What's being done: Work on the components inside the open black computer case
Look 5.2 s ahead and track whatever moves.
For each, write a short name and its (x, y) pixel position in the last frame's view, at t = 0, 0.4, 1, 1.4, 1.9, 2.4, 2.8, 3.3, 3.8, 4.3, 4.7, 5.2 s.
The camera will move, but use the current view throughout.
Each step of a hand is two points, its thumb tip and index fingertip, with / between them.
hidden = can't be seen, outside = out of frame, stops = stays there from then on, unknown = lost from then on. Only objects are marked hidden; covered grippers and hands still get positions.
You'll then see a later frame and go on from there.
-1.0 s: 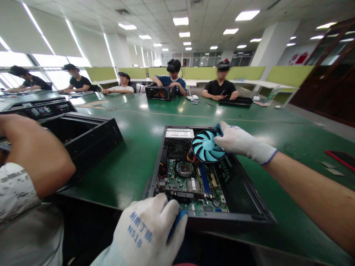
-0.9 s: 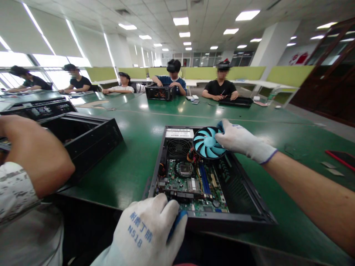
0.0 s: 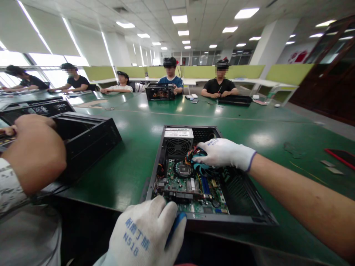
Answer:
teal CPU cooler fan: (204, 163) (206, 160) (202, 144) (202, 142) (202, 142) (200, 143) (198, 143) (193, 143) (192, 143) stops
left hand: (178, 214)/(173, 216) (177, 215)/(175, 212) (177, 215)/(174, 212) (177, 215)/(176, 211) (177, 215)/(175, 209) (187, 179)/(187, 174) (189, 172)/(186, 163) (183, 173)/(185, 163) stops
right hand: (194, 158)/(201, 150) (200, 155)/(206, 147) (195, 146)/(202, 135) (194, 145)/(202, 137) (202, 152)/(203, 132) (201, 150)/(204, 135) (202, 150)/(204, 136) (203, 150)/(205, 140) stops

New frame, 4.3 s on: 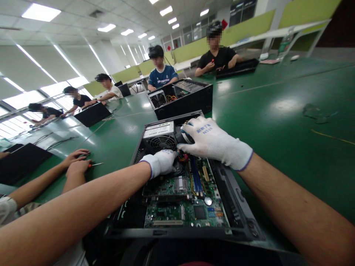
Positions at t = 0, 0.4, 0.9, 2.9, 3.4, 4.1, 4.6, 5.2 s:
teal CPU cooler fan: (184, 135) (184, 136) (183, 135) outside stops
black computer case with green motherboard: (181, 177) (181, 177) (181, 177) (138, 181) (95, 175) (55, 167) stops
right hand: (179, 146)/(184, 133) (179, 146)/(185, 133) (179, 147)/(185, 133) (182, 163)/(186, 137) (107, 155)/(131, 140) (156, 149)/(167, 139) (173, 122)/(178, 107) (165, 108)/(173, 102)

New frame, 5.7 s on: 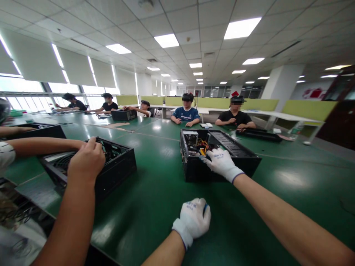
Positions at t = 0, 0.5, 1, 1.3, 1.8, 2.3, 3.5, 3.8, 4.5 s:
black computer case with red graphics card: (216, 154) (229, 174) (251, 208) (260, 230) (264, 251) (264, 258) (248, 250) stops
small black CPU cooler fan: hidden (192, 162) (192, 162) (192, 162) (192, 162) (200, 199) (228, 199) stops
left hand: (208, 207)/(206, 207) (213, 231)/(213, 232) (201, 208)/(199, 208) (215, 223)/(205, 225) outside outside (213, 217)/(207, 206) unknown
right hand: (202, 158)/(208, 155) (221, 193)/(227, 186) (232, 235)/(240, 224) outside outside (206, 210)/(209, 194) (235, 217)/(231, 196) stops

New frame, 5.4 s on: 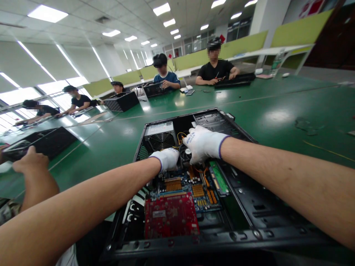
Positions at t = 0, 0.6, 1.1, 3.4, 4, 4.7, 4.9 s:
black computer case with red graphics card: (200, 183) (200, 183) (200, 183) (172, 177) (122, 170) (77, 157) (77, 157)
small black CPU cooler fan: (188, 153) (188, 154) (187, 153) (122, 170) stops
left hand: (176, 171)/(176, 162) (177, 170)/(177, 162) (177, 173)/(176, 162) (116, 220)/(112, 230) (72, 204)/(72, 193) (33, 193)/(46, 169) (106, 167)/(113, 159)
right hand: (191, 162)/(190, 148) (190, 163)/(189, 149) (190, 163)/(189, 148) (220, 159)/(219, 157) (136, 154)/(147, 158) (144, 153)/(151, 155) (157, 147)/(164, 146)

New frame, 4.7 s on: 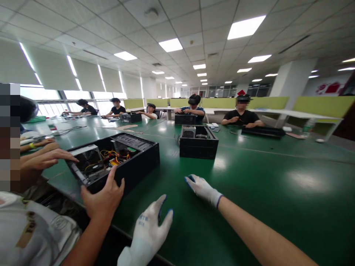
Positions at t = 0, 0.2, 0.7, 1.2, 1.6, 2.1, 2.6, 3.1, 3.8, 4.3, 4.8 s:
black computer case with dark motherboard: (198, 141) (198, 141) (198, 141) (197, 140) (199, 143) (209, 157) (222, 173) (232, 185) (240, 204) (242, 209) (238, 210)
left hand: (102, 183)/(116, 164) (159, 180)/(161, 173) (209, 192)/(204, 183) (210, 194)/(205, 185) (211, 194)/(205, 185) (210, 194)/(206, 183) (216, 178)/(210, 179) (227, 195)/(215, 198) (243, 227)/(228, 235) (243, 242)/(231, 252) (242, 243)/(230, 253)
right hand: (186, 177)/(187, 181) (199, 175)/(201, 176) (205, 149)/(210, 143) (198, 145)/(201, 139) (199, 147)/(201, 142) (211, 164)/(214, 160) (227, 185)/(230, 184) (242, 204)/(245, 205) (265, 238)/(272, 244) (276, 258)/outside (259, 228)/(254, 214)

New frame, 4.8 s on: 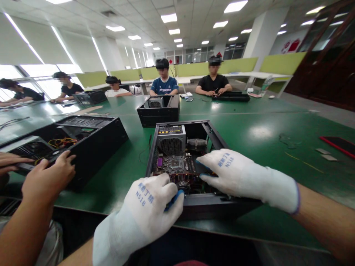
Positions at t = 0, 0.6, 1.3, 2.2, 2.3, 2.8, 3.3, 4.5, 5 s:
left hand: (180, 192)/(170, 202) (182, 155)/(183, 149) (175, 166)/(178, 160) (175, 167)/(177, 161) (178, 166)/(177, 160) (177, 165)/(176, 160) stops
right hand: (201, 176)/(200, 166) (199, 178)/(201, 177) (203, 160)/(202, 160) (202, 158)/(200, 157) (203, 158)/(200, 157) (203, 154)/(200, 154) stops

